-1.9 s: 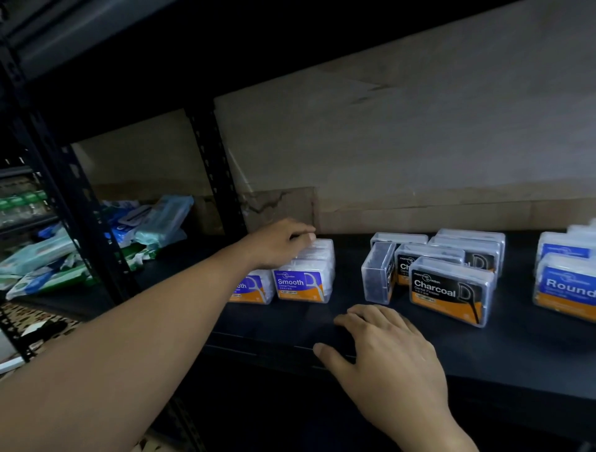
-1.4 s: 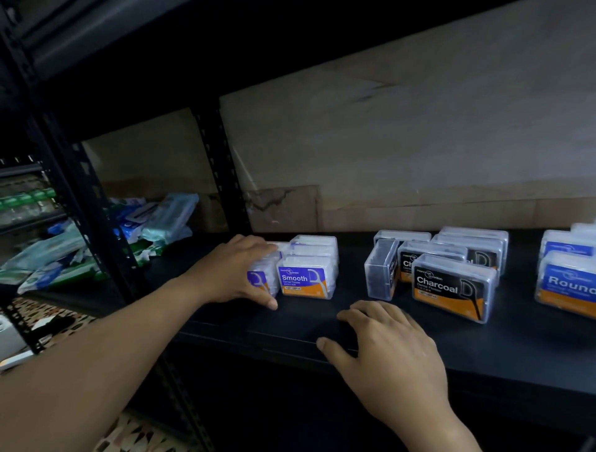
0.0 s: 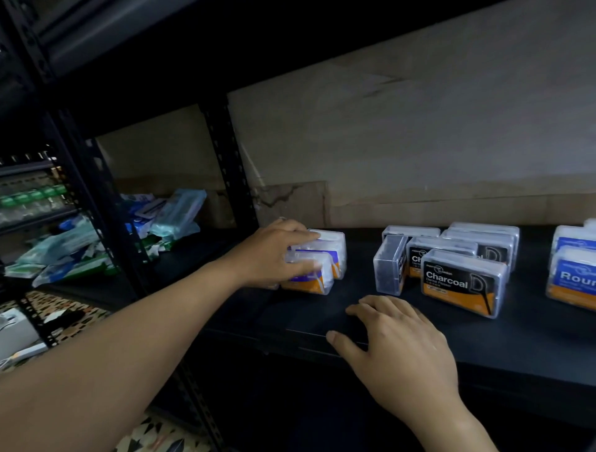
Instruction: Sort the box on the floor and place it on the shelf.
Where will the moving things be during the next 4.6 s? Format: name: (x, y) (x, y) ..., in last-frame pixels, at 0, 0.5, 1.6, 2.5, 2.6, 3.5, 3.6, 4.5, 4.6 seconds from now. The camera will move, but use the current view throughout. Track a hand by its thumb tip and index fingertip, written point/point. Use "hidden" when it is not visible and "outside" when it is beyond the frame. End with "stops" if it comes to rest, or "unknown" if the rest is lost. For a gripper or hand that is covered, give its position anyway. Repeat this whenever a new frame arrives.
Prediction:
left hand: (317, 264)/(317, 237) (320, 243)/(327, 242) (310, 275)/(316, 245) (310, 229)/(319, 219) (315, 231)/(325, 224) (319, 237)/(326, 234) (318, 235)/(324, 230) (305, 285)/(323, 231) (306, 284)/(323, 231)
right hand: (325, 328)/(342, 302) (327, 327)/(342, 298) (327, 331)/(345, 309) (328, 332)/(347, 318) (330, 335)/(351, 329) (329, 334)/(348, 315) (329, 331)/(346, 313) (329, 337)/(350, 321) (327, 335)/(347, 314)

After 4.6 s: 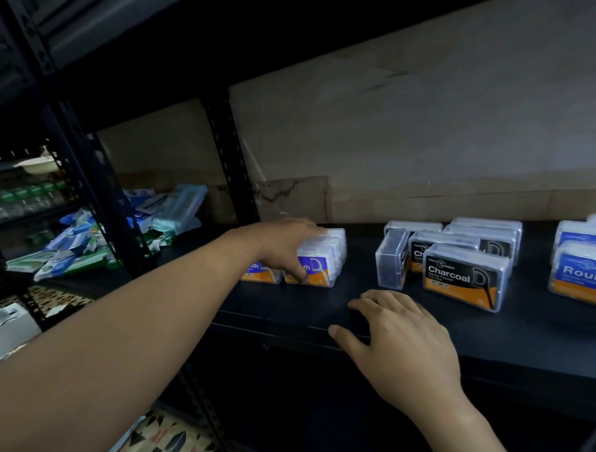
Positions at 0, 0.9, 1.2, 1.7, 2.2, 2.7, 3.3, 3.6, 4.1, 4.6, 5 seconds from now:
left hand: (307, 278)/(324, 225) (260, 268)/(271, 233) (261, 267)/(274, 234) (266, 268)/(278, 236) (266, 273)/(284, 220) (267, 274)/(290, 226) (272, 273)/(276, 236) (272, 272)/(279, 235) (270, 276)/(285, 220) (301, 279)/(322, 216) (307, 280)/(320, 229)
right hand: (330, 328)/(349, 308) (329, 325)/(346, 299) (328, 324)/(345, 298) (327, 323)/(343, 295) (329, 327)/(348, 308) (329, 325)/(347, 302) (328, 322)/(343, 294) (327, 322)/(343, 294) (328, 322)/(343, 292) (327, 325)/(343, 297) (332, 330)/(353, 318)

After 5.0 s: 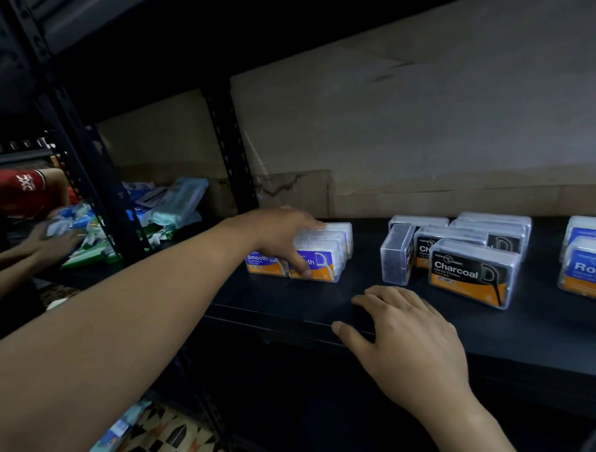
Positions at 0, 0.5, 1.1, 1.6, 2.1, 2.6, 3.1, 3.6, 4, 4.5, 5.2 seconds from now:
purple Smooth floss box: (313, 262) (314, 262) (338, 275) stops
black Charcoal floss box: (397, 253) (397, 253) (397, 253) (403, 257) (387, 265) (401, 270) (412, 273) stops
black Charcoal floss box: (472, 273) (472, 273) (472, 273) (472, 273) (472, 273) (472, 273) (472, 273) (487, 274) stops
black Charcoal floss box: (443, 239) (443, 239) (443, 239) (443, 239) (443, 239) (443, 239) (443, 239) (443, 239) (443, 239) (438, 237) (406, 238)
left hand: (310, 276)/(323, 224) (310, 275)/(320, 224) (349, 260)/(339, 227) (416, 248)/(398, 239) (375, 256)/(364, 255) (378, 256)/(394, 241) (433, 255)/(435, 224) (481, 263)/(469, 245) (450, 217)/(449, 214) (439, 234)/(438, 230) (400, 232)/(401, 231)
right hand: (336, 326)/(357, 314) (335, 324)/(354, 307) (427, 346)/(431, 309) (482, 355)/(506, 336) (482, 353)/(502, 332) (480, 349)/(500, 332) (490, 353)/(503, 336) stops

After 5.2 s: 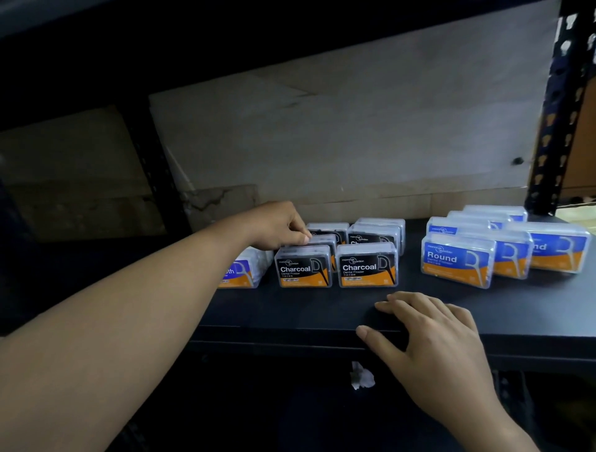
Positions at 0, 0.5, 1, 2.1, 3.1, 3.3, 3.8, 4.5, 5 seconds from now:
black Charcoal floss box: (328, 232) (328, 232) (328, 232) (332, 232) (315, 234) (316, 234) (320, 234) (319, 234) hidden
left hand: (308, 238)/(311, 237) (308, 250)/(315, 225) (309, 270)/(318, 241) (333, 227)/(340, 223) (316, 226)/(324, 219) (307, 250)/(322, 214) (307, 281)/(318, 229) (335, 270)/(330, 230) (358, 262)/(364, 242)
right hand: (365, 328)/(379, 315) (364, 329)/(379, 316) (365, 329)/(380, 316) (364, 330)/(380, 315) (362, 328)/(379, 315) (362, 329)/(379, 315) (362, 329)/(378, 315) (373, 333)/(383, 316) (385, 329)/(395, 316)

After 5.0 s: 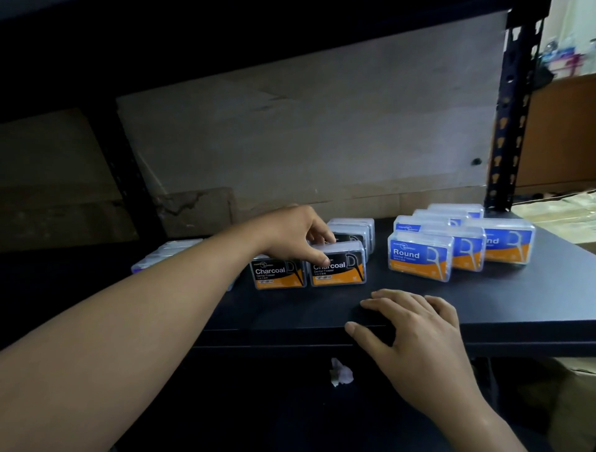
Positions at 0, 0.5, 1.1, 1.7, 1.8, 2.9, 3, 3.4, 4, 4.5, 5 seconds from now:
black Charcoal floss box: (347, 235) (347, 235) (345, 238) (339, 238) (339, 237) (334, 239) (334, 239) (334, 239) (334, 239) (344, 238) (342, 239)
black Charcoal floss box: (352, 223) (352, 223) (352, 223) (352, 223) (352, 223) (345, 228) stops
left hand: (327, 261)/(334, 241) (334, 247)/(333, 233) (339, 234)/(342, 228) (331, 237)/(333, 234) (331, 236)/(334, 234) (340, 225)/(346, 222) (338, 226)/(343, 224) (337, 227)/(343, 227) (335, 221)/(340, 219) (337, 240)/(337, 236) (339, 241)/(335, 239)

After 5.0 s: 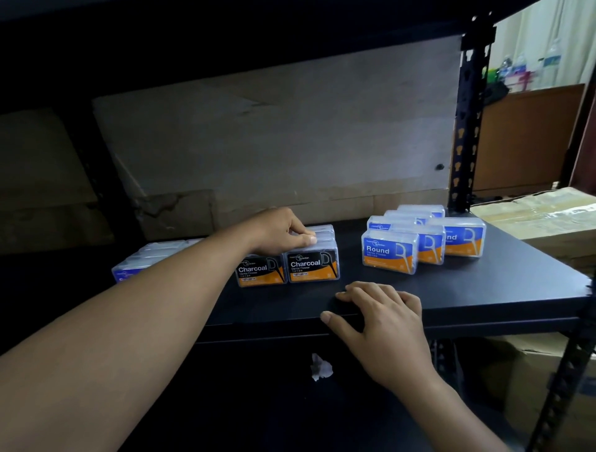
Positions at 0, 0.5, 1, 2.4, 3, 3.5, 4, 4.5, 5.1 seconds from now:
blue Round floss box: (427, 244) (427, 244) (427, 244) (427, 244) (439, 245) (459, 246) stops
blue Round floss box: (388, 224) (388, 224) (388, 224) (388, 224) (399, 228) (407, 232) (393, 230) stops
left hand: (318, 239)/(314, 238) (320, 231)/(318, 229) (316, 236)/(314, 232) (394, 242)/(390, 228) (444, 230)/(434, 224) (442, 209)/(436, 215) (401, 227)/(398, 221) (391, 227)/(395, 225) (398, 239)/(393, 227)
right hand: (325, 312)/(339, 302) (327, 313)/(339, 301) (341, 322)/(341, 299) (446, 309)/(448, 292) stops

